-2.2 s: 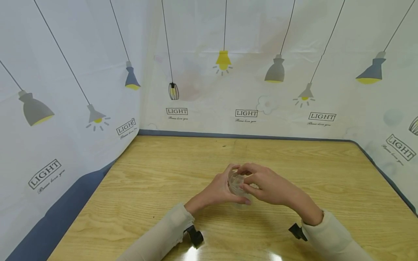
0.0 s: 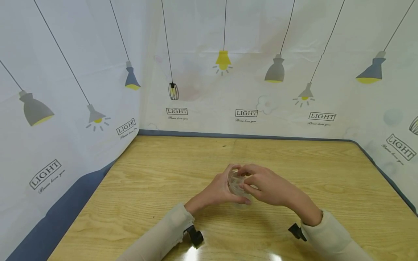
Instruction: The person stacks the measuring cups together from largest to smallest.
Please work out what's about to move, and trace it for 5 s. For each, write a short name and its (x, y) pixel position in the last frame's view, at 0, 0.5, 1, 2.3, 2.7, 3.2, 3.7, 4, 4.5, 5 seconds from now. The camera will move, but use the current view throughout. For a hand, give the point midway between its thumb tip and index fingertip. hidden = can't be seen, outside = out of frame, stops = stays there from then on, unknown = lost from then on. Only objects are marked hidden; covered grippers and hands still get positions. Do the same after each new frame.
right hand: (240, 186) (241, 185) (240, 185) (238, 183) (238, 179) (246, 171) (251, 165) stops

